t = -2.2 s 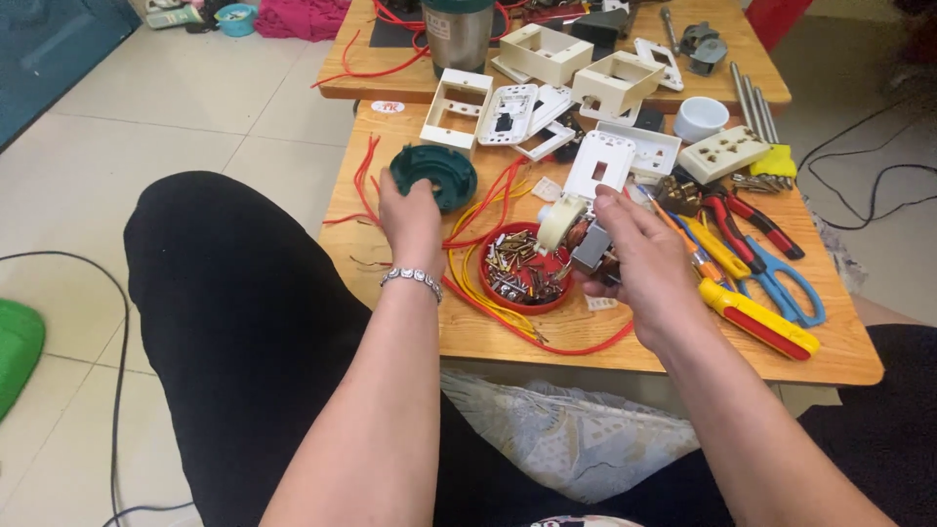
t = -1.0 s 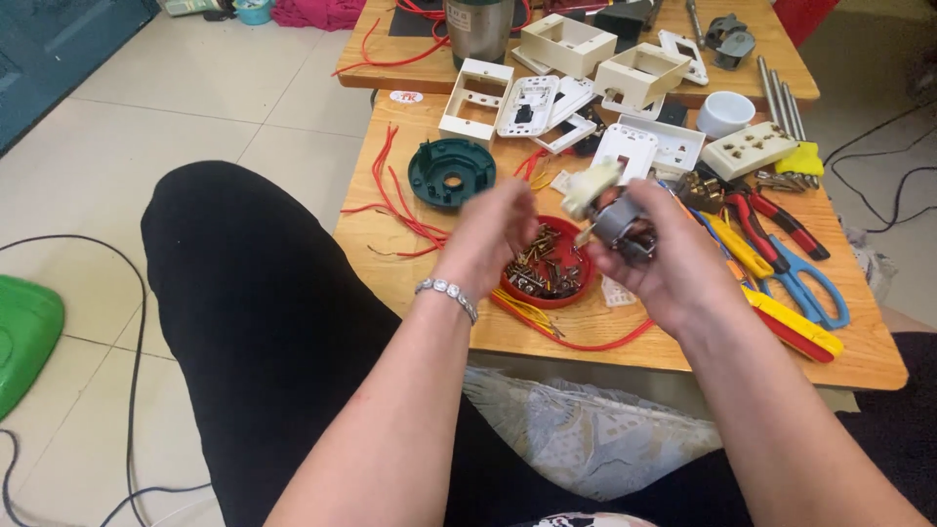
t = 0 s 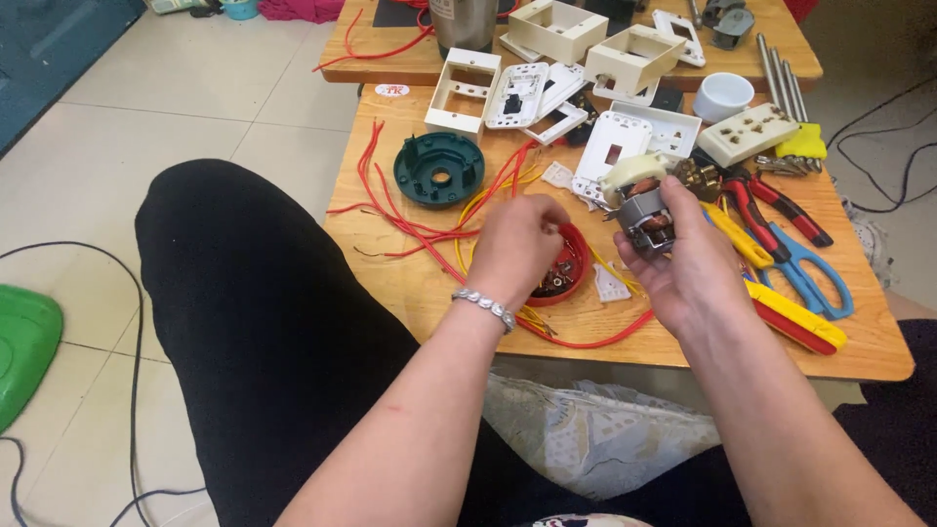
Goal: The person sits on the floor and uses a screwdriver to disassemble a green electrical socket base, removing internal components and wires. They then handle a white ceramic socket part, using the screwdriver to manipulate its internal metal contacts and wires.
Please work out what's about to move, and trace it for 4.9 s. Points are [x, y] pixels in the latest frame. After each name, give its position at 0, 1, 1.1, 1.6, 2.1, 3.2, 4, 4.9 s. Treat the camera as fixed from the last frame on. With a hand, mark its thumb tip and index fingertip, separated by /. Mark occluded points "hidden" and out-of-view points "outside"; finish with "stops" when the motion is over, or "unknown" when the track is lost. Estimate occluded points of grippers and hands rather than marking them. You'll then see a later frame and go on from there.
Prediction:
left hand: [548, 237]/[568, 224] [555, 250]/[575, 241] [556, 251]/[577, 240] [562, 256]/[574, 226] [541, 256]/[542, 257] [542, 237]/[549, 237] [546, 261]/[554, 255] [547, 259]/[572, 245]

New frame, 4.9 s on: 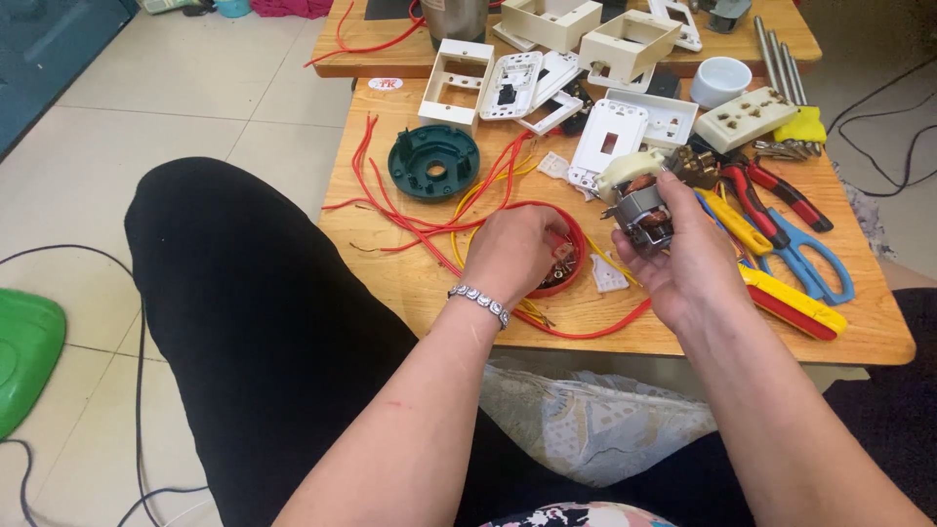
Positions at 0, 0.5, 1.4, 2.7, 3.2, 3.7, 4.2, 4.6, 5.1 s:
small electric motor with cream plastic end: [638, 202] [587, 200] [501, 181] [494, 184] [504, 193] [500, 198] [497, 190] [495, 191] [503, 186]
thin orange screwdriver: hidden [698, 220] [684, 203] [614, 204] [571, 218] [576, 224] [581, 227] [581, 227] [593, 239]
left hand: [542, 251]/[568, 236] [536, 128]/[556, 165] [484, 135]/[507, 147] [469, 136]/[482, 162] [494, 148]/[490, 168] [498, 151]/[475, 169] [515, 157]/[462, 175] [512, 158]/[459, 174] [531, 158]/[470, 163]
right hand: [663, 165]/[663, 198] [610, 168]/[611, 188] [678, 185]/[670, 204] [622, 219]/[610, 206] [584, 234]/[567, 217] [589, 237]/[570, 219] [598, 243]/[579, 229] [597, 241]/[579, 227] [608, 229]/[606, 245]

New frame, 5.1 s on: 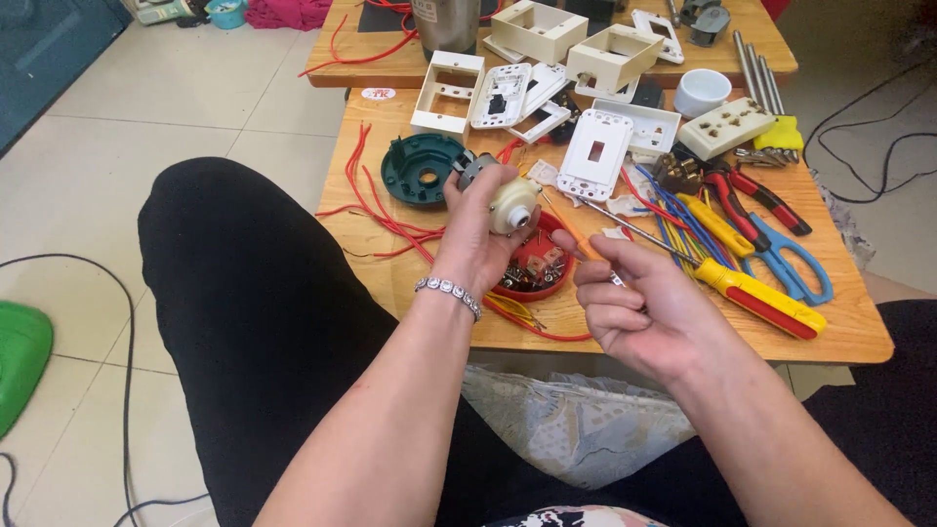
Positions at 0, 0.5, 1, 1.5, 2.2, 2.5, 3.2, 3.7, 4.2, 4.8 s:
left hand: [519, 165]/[461, 171] [522, 167]/[463, 169] [520, 168]/[460, 169] [518, 172]/[458, 172] [524, 177]/[462, 169] [527, 177]/[464, 169] [525, 180]/[463, 171] [525, 180]/[463, 170] [525, 179]/[462, 170] [498, 160]/[448, 163]
right hand: [594, 232]/[593, 248] [585, 253]/[580, 235] [583, 251]/[579, 232] [576, 254]/[586, 227] [594, 256]/[589, 231] [591, 254]/[578, 243] [583, 255]/[582, 245] [591, 254]/[572, 261] [578, 265]/[576, 232] [593, 258]/[599, 242]

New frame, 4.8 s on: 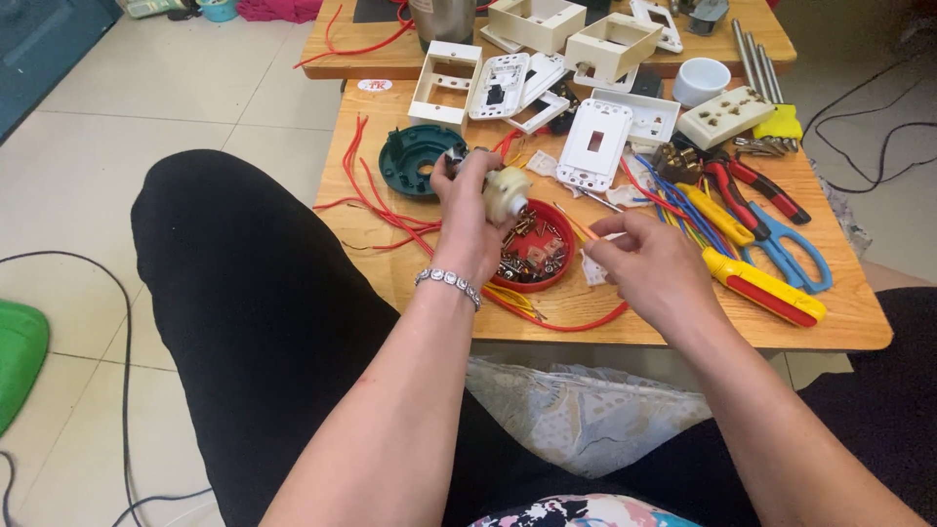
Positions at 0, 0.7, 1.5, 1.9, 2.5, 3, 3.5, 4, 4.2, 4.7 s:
thin orange screwdriver: [584, 233] [562, 216] [563, 223] [565, 222] [573, 223] [576, 221] [575, 226] [574, 228] [566, 232] [565, 228]
left hand: [502, 151]/[451, 155] [518, 153]/[456, 152] [530, 163]/[462, 149] [528, 165]/[459, 146] [532, 166]/[464, 146] [524, 168]/[453, 146] stops
right hand: [596, 250]/[602, 235] [573, 228]/[566, 217] [578, 227]/[554, 259] [574, 247]/[569, 223] [568, 237]/[568, 222] [577, 243]/[565, 210] [576, 248]/[580, 218] [575, 247]/[574, 219] [576, 238]/[559, 239] [576, 242]/[564, 232]

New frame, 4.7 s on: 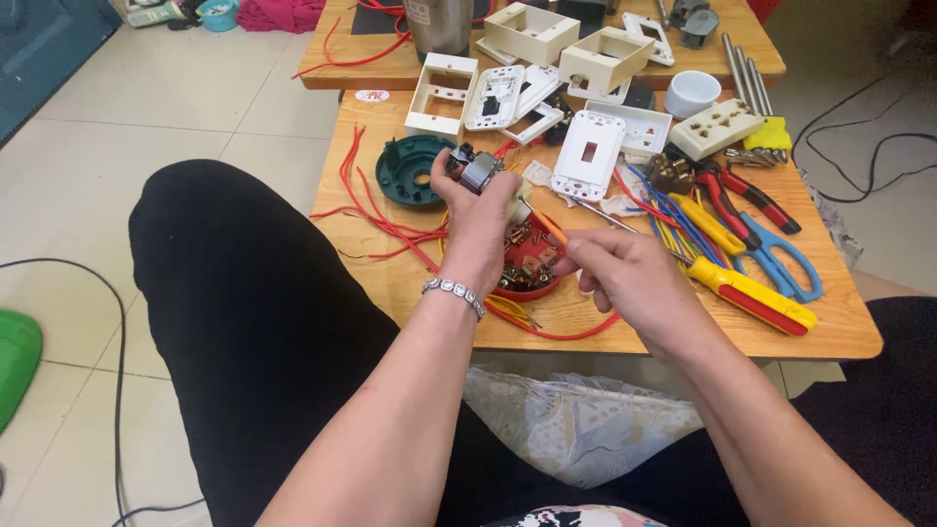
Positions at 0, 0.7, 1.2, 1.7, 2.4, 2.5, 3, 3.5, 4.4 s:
thin orange screwdriver: [559, 236] [566, 233] [562, 237] [574, 236] [581, 198] [578, 196] [577, 216] [583, 213] [541, 241]
left hand: [518, 178]/[448, 151] [519, 177]/[449, 149] [522, 182]/[451, 150] [534, 174]/[455, 143] [537, 175]/[457, 139] [538, 175]/[458, 138] [505, 142]/[436, 169] [475, 141]/[450, 168] [482, 144]/[442, 161]
right hand: [571, 250]/[559, 240] [571, 248]/[574, 233] [574, 249]/[559, 251] [579, 256]/[581, 230] [543, 214]/[550, 206] [543, 212]/[548, 206] [562, 232]/[564, 233] [582, 238]/[584, 212] [555, 259]/[544, 241]

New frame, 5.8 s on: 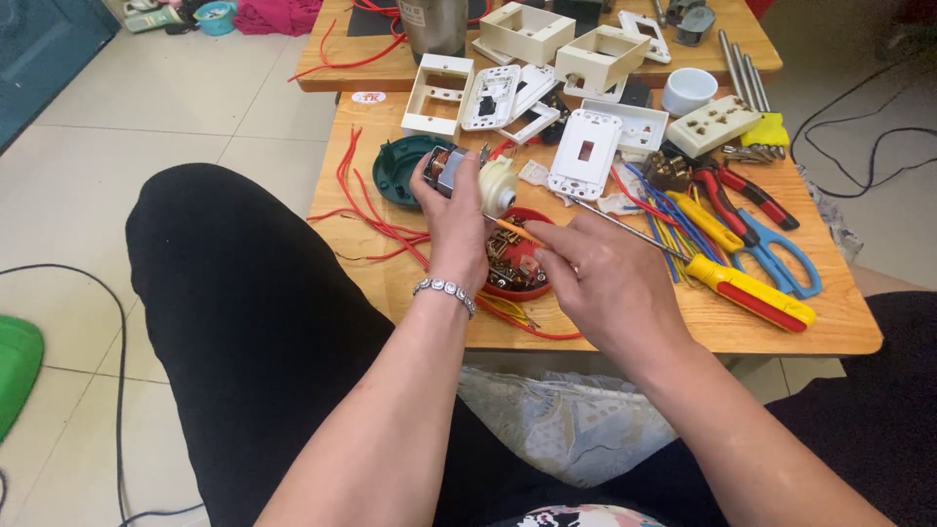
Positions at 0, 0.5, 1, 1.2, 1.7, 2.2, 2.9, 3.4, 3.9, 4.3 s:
small electric motor with cream plastic end: [468, 179] [470, 177] [467, 175] [468, 172] [470, 173] [474, 173] [479, 174] [481, 173] [487, 173] [465, 168]
thin orange screwdriver: [530, 237] [532, 236] [542, 232] [533, 233] [538, 233] [547, 236] [537, 238] [541, 234] [573, 238] [593, 208]
left hand: [478, 148]/[432, 152] [479, 149]/[433, 152] [475, 147]/[427, 150] [479, 143]/[430, 146] [466, 145]/[428, 148] [447, 142]/[434, 142] [455, 145]/[437, 142] [459, 145]/[436, 143] [469, 150]/[442, 146] [478, 158]/[422, 147]
right hand: [543, 257]/[526, 228] [550, 253]/[537, 237] [548, 256]/[536, 229] [551, 244]/[537, 259] [555, 254]/[546, 241] [551, 258]/[548, 238] [548, 251]/[546, 244] [539, 242]/[538, 234] [523, 221]/[524, 227] [565, 222]/[564, 223]

